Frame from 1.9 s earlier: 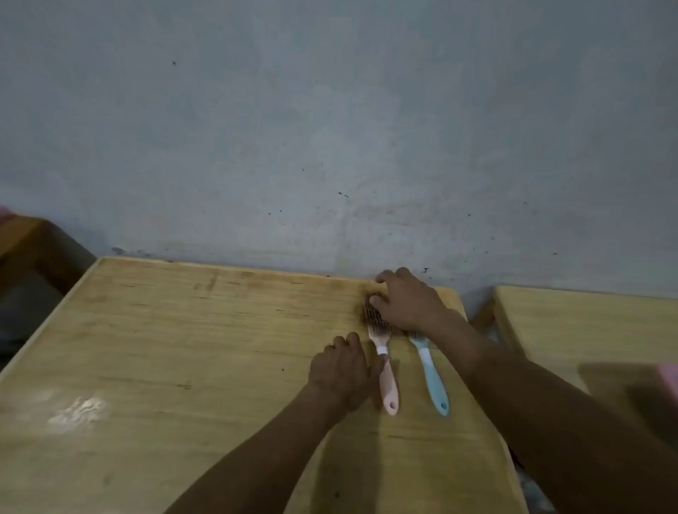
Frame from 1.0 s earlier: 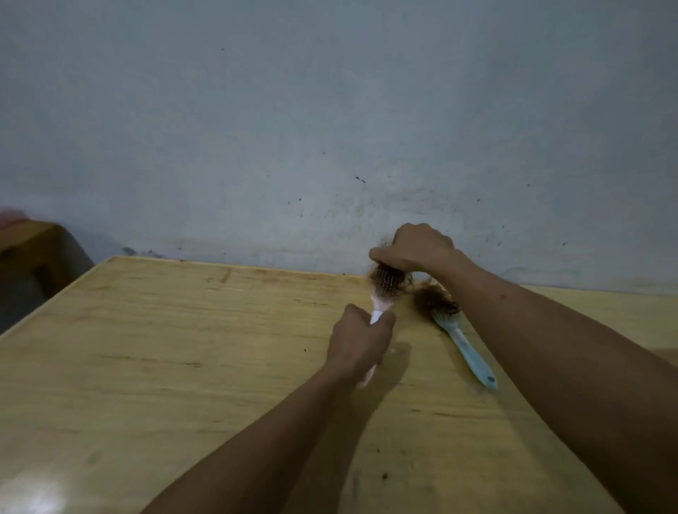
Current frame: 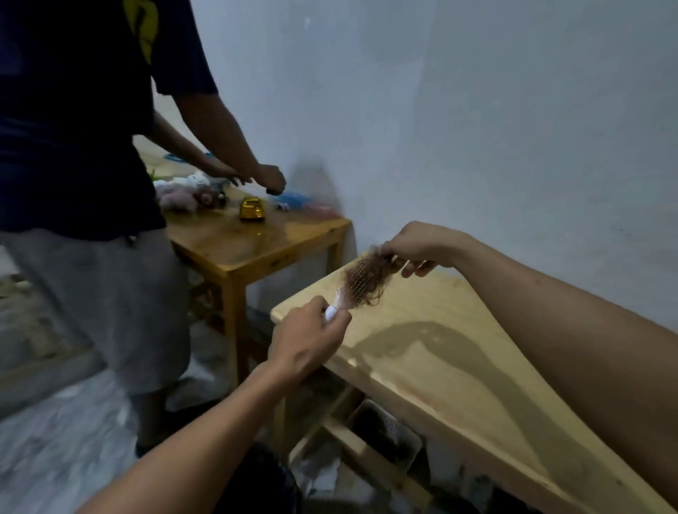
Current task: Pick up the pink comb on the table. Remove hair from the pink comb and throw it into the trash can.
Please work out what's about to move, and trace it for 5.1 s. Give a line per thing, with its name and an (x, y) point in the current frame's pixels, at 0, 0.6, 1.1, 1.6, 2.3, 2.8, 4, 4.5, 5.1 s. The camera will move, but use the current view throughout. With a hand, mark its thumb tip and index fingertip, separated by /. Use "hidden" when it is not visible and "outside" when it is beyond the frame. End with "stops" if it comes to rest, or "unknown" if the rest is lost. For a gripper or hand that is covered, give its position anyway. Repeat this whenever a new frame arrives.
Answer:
pink hairbrush: (344, 298) (206, 428) (153, 501) (155, 502) (167, 509) (165, 508) (114, 486) (152, 474) (148, 468)
clump of brown hair: (368, 277) (262, 394) (202, 465) (201, 466) (209, 473) (212, 471) (141, 446) (182, 437) (179, 432)
left hand: (344, 305)/(332, 321) (201, 447)/(181, 443) outside outside outside outside (116, 488)/outside (151, 485)/(142, 509) (145, 481)/(137, 503)
right hand: (382, 251)/(389, 265) (266, 364)/(266, 370) (231, 413)/(235, 424) (240, 397)/(242, 413) (279, 403)/(276, 413) (258, 434)/(256, 444) (264, 441)/(261, 448) (259, 471)/(253, 424) (242, 449)/(238, 459)

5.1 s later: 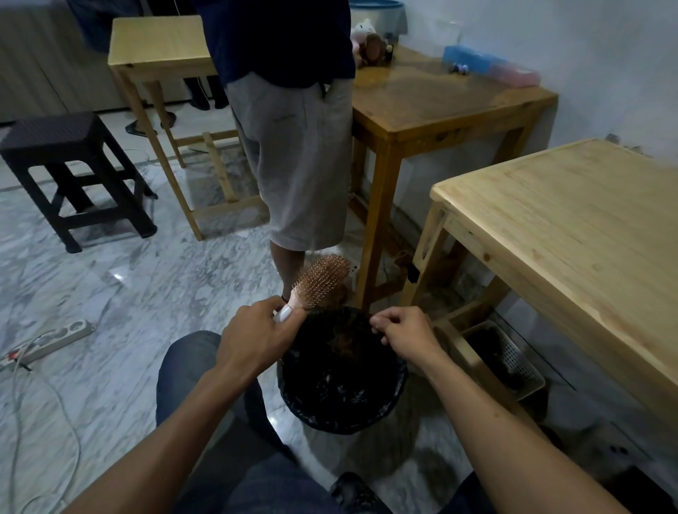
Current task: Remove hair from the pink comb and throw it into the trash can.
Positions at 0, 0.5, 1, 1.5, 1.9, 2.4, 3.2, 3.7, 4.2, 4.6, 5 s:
pink hairbrush: (300, 298) (305, 304) (279, 276) (309, 295) (280, 275) (308, 293) (312, 295) (295, 288) (304, 294) (295, 295) (307, 294)
clump of brown hair: (325, 280) (332, 289) (295, 255) (332, 278) (298, 251) (331, 278) (335, 280) (312, 269) (324, 277) (313, 276) (328, 280)
left hand: (297, 307)/(290, 320) (304, 313)/(294, 327) (280, 283)/(270, 308) (304, 304)/(290, 317) (278, 286)/(266, 306) (306, 304)/(293, 316) (311, 309)/(295, 319) (291, 301)/(281, 318) (301, 308)/(288, 319) (291, 308)/(276, 325) (305, 310)/(289, 322)
right hand: (373, 315)/(369, 322) (345, 316)/(340, 316) (357, 326)/(353, 326) (345, 293)/(340, 289) (358, 321)/(353, 326) (341, 301)/(337, 303) (340, 295)/(339, 290) (348, 314)/(343, 316) (345, 308)/(339, 313) (352, 333)/(350, 309) (341, 298)/(337, 309)

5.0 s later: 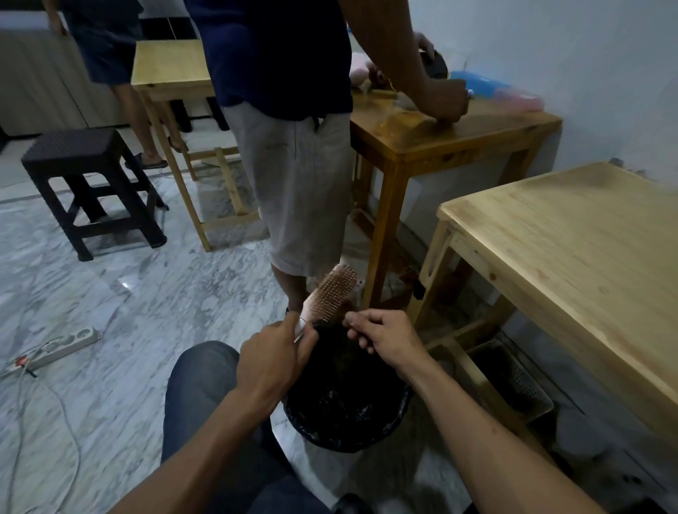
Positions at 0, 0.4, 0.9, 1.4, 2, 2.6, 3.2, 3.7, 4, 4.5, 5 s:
pink hairbrush: (315, 308) (304, 300) (313, 308) (310, 300) (292, 294) (314, 302) (304, 301) (301, 302) (301, 311) (313, 320) (295, 315)
clump of brown hair: (336, 295) (323, 282) (334, 294) (329, 281) (305, 268) (336, 284) (325, 282) (323, 285) (326, 294) (341, 305) (328, 299)
left hand: (313, 324)/(296, 335) (299, 316)/(286, 327) (308, 323)/(296, 336) (305, 316)/(293, 328) (291, 305)/(285, 323) (310, 318)/(298, 323) (299, 315)/(289, 321) (296, 315)/(285, 321) (295, 325)/(285, 332) (300, 334)/(289, 341) (284, 329)/(275, 337)
right hand: (348, 313)/(343, 323) (358, 344)/(353, 327) (347, 320)/(345, 329) (351, 342)/(352, 315) (343, 342)/(341, 349) (338, 309)/(340, 291) (344, 327)/(346, 308) (350, 319)/(345, 320) (359, 306)/(356, 301) (378, 295)/(371, 297) (392, 303)/(391, 301)

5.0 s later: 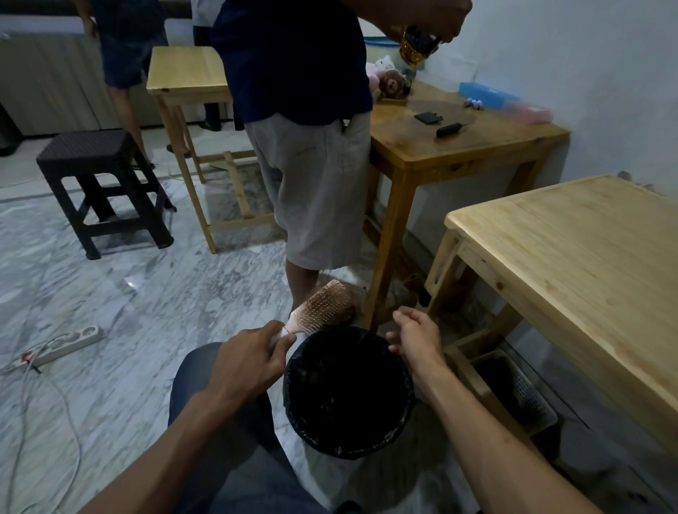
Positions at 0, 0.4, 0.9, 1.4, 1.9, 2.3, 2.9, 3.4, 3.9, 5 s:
pink hairbrush: (302, 319) (302, 315) (304, 312) (310, 317) (311, 314) (320, 315) (317, 320) (310, 317) (329, 328) (321, 328)
clump of brown hair: (335, 304) (337, 302) (341, 305) (346, 315) (349, 320) (350, 316) (350, 331) (344, 343) (355, 350) (352, 356)
left hand: (291, 332)/(282, 340) (294, 328)/(286, 336) (296, 326)/(286, 336) (302, 330)/(290, 341) (302, 327)/(291, 344) (311, 330)/(300, 341) (308, 332)/(294, 346) (299, 331)/(288, 353) (320, 342)/(306, 350) (311, 336)/(295, 350)
right hand: (398, 310)/(397, 308) (368, 312)/(364, 315) (367, 334)/(365, 318) (375, 316)/(370, 318) (381, 339)/(375, 336) (363, 312)/(358, 317) (374, 316)/(375, 308) (356, 341)/(357, 346) (354, 325)/(359, 323) (357, 332)/(355, 338)

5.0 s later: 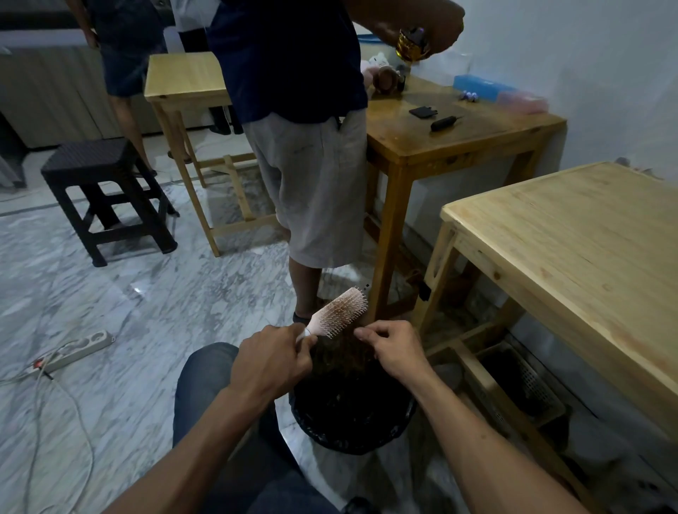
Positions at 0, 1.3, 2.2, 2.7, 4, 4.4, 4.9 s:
pink hairbrush: (321, 323) (320, 322) (312, 316) (301, 314) (311, 316) (331, 315) (311, 311)
clump of brown hair: (353, 351) (364, 359) (347, 356) (345, 360) (349, 395) stops
left hand: (311, 332)/(296, 346) (309, 330)/(297, 344) (304, 322)/(298, 330) (289, 323)/(277, 340) (304, 325)/(289, 341) (326, 328)/(317, 329) (305, 325)/(298, 317)
right hand: (357, 327)/(356, 333) (377, 344)/(377, 344) (361, 324)/(357, 320) (373, 322)/(368, 318) (359, 325)/(356, 327) (340, 318)/(341, 329) (364, 340)/(359, 323)

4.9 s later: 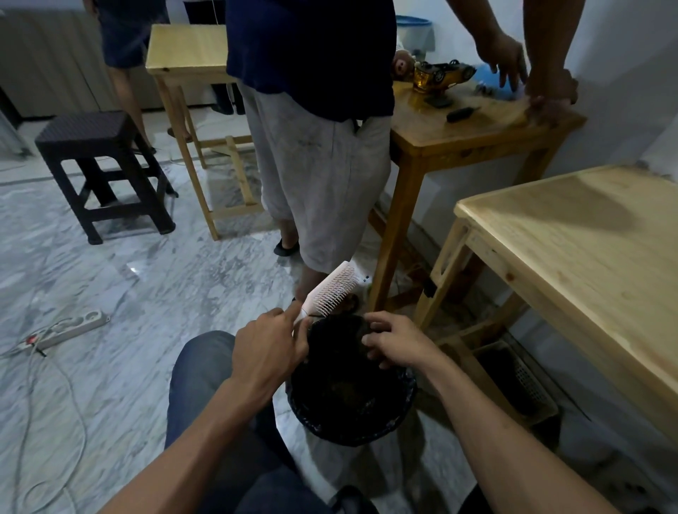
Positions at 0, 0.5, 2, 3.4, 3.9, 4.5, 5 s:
pink hairbrush: (315, 303) (329, 306) (307, 310) (326, 316) (326, 318) (308, 318) (318, 314)
left hand: (309, 318)/(301, 308) (322, 322)/(320, 309) (298, 323)/(286, 332) (321, 328)/(305, 338) (321, 329)/(313, 348) (300, 325)/(290, 332) (314, 323)/(307, 313)
right hand: (367, 335)/(362, 317) (355, 277)/(349, 282) (374, 291)/(360, 315) (352, 291)/(350, 287) (372, 285)/(366, 291) (400, 299)/(390, 299) (365, 300)/(370, 296)

